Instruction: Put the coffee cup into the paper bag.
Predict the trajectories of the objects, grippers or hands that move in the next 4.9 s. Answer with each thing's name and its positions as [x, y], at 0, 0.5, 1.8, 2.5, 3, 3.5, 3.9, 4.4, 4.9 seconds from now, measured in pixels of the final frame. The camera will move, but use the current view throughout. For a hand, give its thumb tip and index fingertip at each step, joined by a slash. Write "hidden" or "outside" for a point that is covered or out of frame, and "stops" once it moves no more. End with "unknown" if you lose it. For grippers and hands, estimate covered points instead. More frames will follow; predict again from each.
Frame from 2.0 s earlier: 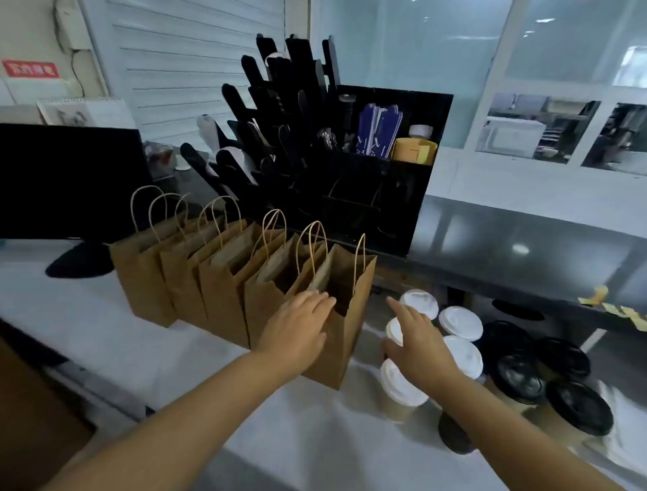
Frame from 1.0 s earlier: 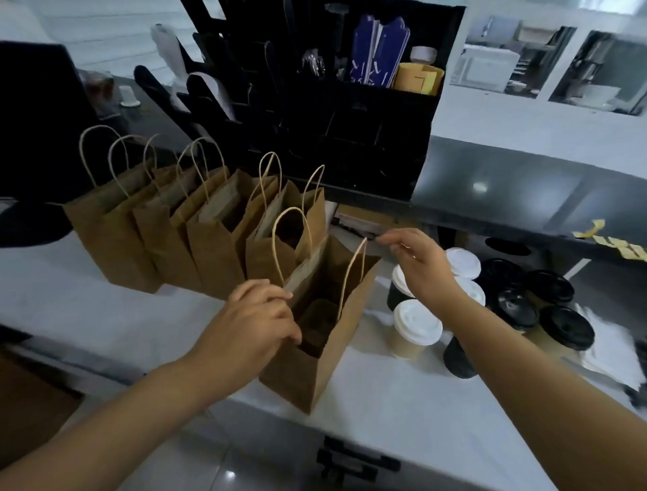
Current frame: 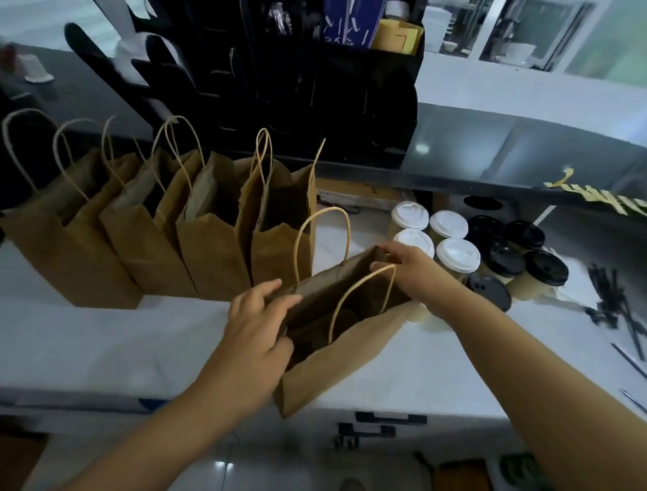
brown paper bag: [342, 332] [348, 330] [383, 321] [410, 336] [408, 329] [400, 317] [402, 312] [404, 314] [408, 317]
brown coffee cup with white lid: [420, 312] hidden [450, 257] [422, 276] [414, 300] [369, 322] [356, 328] [351, 334] [363, 328]
left hand: [286, 326]/[302, 285] [273, 299]/[309, 282] [350, 337]/[346, 273] [384, 324]/[362, 250] [370, 347]/[361, 254] [368, 346]/[359, 249] [369, 350]/[360, 253] [371, 354]/[363, 255] [374, 351]/[369, 255]
right hand: [372, 261]/[368, 248] [401, 269]/[394, 263] [440, 259]/[460, 232] [434, 263]/[413, 228] [424, 319]/[410, 261] [370, 338]/[348, 289] [358, 348]/[339, 296] [353, 352]/[339, 305] [361, 332]/[358, 307]

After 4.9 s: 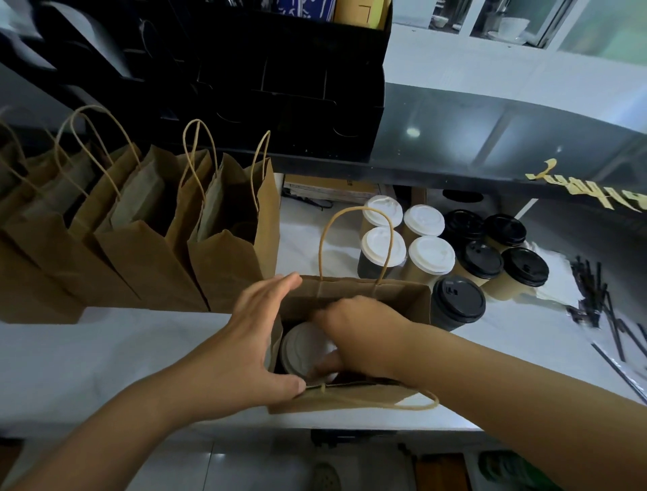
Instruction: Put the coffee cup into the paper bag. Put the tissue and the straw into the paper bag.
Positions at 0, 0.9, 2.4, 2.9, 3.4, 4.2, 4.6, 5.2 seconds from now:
brown paper bag: [351, 346] [390, 337] [401, 334] [394, 330] [391, 332] [390, 337] [393, 351] [451, 349]
brown coffee cup with white lid: [307, 352] [424, 324] stops
black coffee cup with black lid: [456, 304] [457, 297] [402, 326] [392, 334] [387, 338] [389, 343] [478, 334] [478, 334]
left hand: [310, 388]/[305, 274] [351, 351]/[352, 257] [388, 352]/[378, 254] [384, 352]/[377, 256] [381, 352]/[374, 257] [378, 352]/[374, 263] [387, 352]/[386, 269] [459, 346]/[458, 267]
right hand: [310, 354]/[310, 322] [437, 308]/[462, 275] [429, 344]/[416, 291] [417, 351]/[398, 291] [408, 338]/[401, 306] [404, 358]/[402, 334] [419, 330]/[420, 321] [491, 316]/[499, 317]

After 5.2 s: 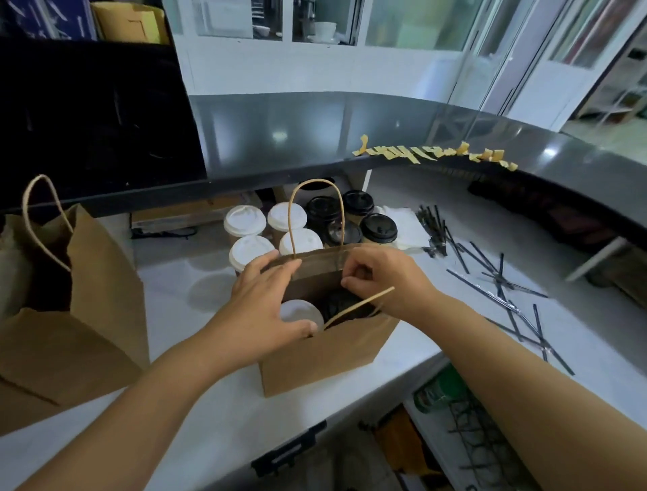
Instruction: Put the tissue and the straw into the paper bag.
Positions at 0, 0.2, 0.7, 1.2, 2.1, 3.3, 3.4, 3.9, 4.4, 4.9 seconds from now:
brown paper bag: [326, 326] [350, 310] [384, 273] [380, 266] stops
white tissue: [406, 227] [406, 227] [406, 227] [406, 227] [407, 220] [395, 189] [391, 191] [393, 189] [394, 182] [413, 155]
left hand: [320, 323]/[302, 251] [349, 299]/[329, 235] [386, 259]/[370, 208] [359, 210]/[373, 202] [357, 180]/[366, 178] [399, 188]/[397, 186] [386, 195]/[389, 187] [378, 181]/[383, 185] [388, 178]/[397, 175] [367, 175]/[363, 161]
right hand: [345, 282]/[349, 281] [367, 262]/[370, 260] [417, 216]/[420, 216] [420, 219]/[422, 219] [414, 222]/[413, 222] [407, 186]/[401, 184] [412, 183]/[409, 184] [420, 170]/[415, 171] [412, 168]/[408, 161] [436, 143]/[435, 145]

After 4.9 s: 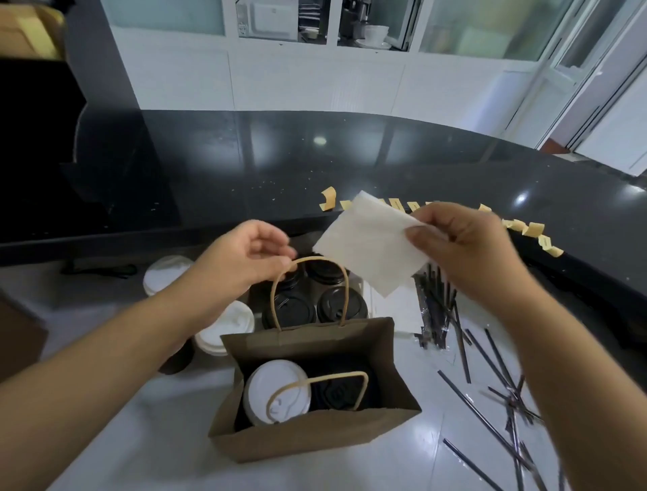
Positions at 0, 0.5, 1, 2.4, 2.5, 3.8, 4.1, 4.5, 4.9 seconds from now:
white tissue: [372, 241] [385, 327] [315, 389] [310, 371] stops
pair of wrapped black straws: hidden hidden hidden outside outside [529, 383] [501, 347] [504, 320] [530, 333]
bunch of wrapped black straws: [483, 430] [483, 430] [483, 430] [483, 430] outside [489, 344] [461, 313] [459, 315] [451, 323]
left hand: [294, 265]/[291, 243] [263, 430]/[287, 337] [250, 453]/[270, 308] outside/[532, 474] [494, 484]/[506, 470] [471, 361]/[467, 360] [459, 341]/[454, 327] [452, 344]/[448, 321] [509, 308]/[516, 288]
right hand: [408, 230]/[403, 237] [402, 287]/[405, 286] [313, 351]/[318, 347] outside outside [507, 404]/[537, 401] [502, 367]/[507, 363] [489, 333]/[492, 347] [517, 331]/[508, 337]

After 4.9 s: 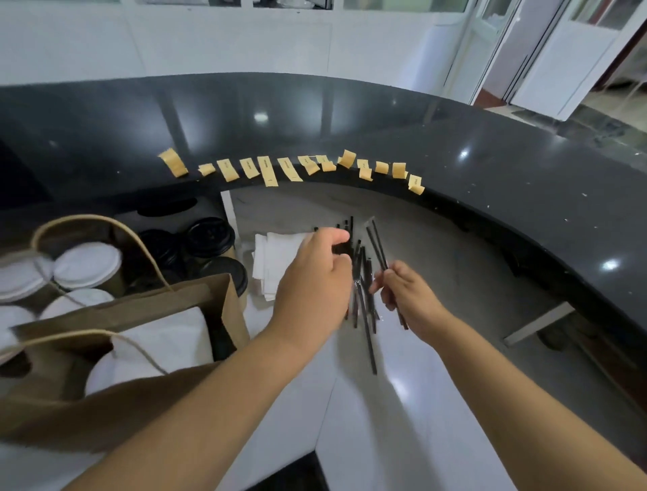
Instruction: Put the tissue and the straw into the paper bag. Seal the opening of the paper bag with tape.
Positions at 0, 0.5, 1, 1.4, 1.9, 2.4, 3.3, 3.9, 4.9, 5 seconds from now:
brown paper bag: [121, 364] [121, 364] [121, 364] [162, 373] [148, 370] [196, 365] [231, 361] [251, 365] stops
pair of wrapped black straws: [385, 271] [248, 220] [42, 251] [43, 339] [68, 362] [55, 361] [55, 361] hidden hidden hidden
left hand: [339, 247]/[350, 225] [108, 181]/[146, 156] [42, 323]/[18, 321] [30, 403]/[41, 260] [21, 413]/outside [82, 374]/[75, 267] [125, 404]/[116, 266] [143, 373]/[149, 319] [144, 346]/[150, 321] [143, 345]/[150, 321]
right hand: [386, 272]/[377, 280] [270, 227]/[262, 231] [126, 268]/[102, 268] [124, 338]/[122, 346] [137, 346]/[135, 344] [200, 266]/[178, 267] [233, 225]/[215, 228] [250, 196]/[236, 197] [160, 154]/[163, 155] [160, 158]/[163, 158]

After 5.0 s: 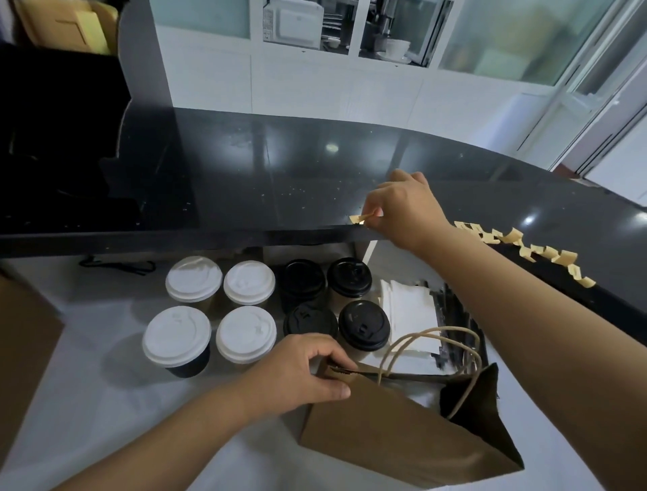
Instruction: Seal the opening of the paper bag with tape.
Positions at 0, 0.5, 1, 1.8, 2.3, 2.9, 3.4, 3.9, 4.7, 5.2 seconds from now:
brown paper bag: [409, 423] [407, 426] [401, 431] [397, 434] [399, 430] [399, 430] [398, 428] [398, 429] [397, 436] [395, 439]
strip of tan tape: [364, 216] [375, 206] [354, 362] [351, 370] [354, 366] [354, 365] [350, 381] [353, 378] [355, 388] [351, 385]
left hand: [351, 391]/[358, 368] [348, 391]/[357, 371] [349, 391]/[355, 373] [351, 387]/[343, 378] [339, 375]/[344, 372] [340, 374]/[362, 361] [341, 373]/[363, 369] [340, 378]/[359, 379] [368, 385]/[363, 388] [357, 406]/[354, 392]
right hand: [365, 213]/[365, 212] [388, 217]/[385, 207] [363, 381]/[362, 366] [369, 390]/[361, 374] [352, 385]/[356, 371] [355, 383]/[354, 369] [358, 386]/[356, 370] [359, 395]/[354, 370] [388, 418]/[392, 413] [456, 427]/[511, 392]

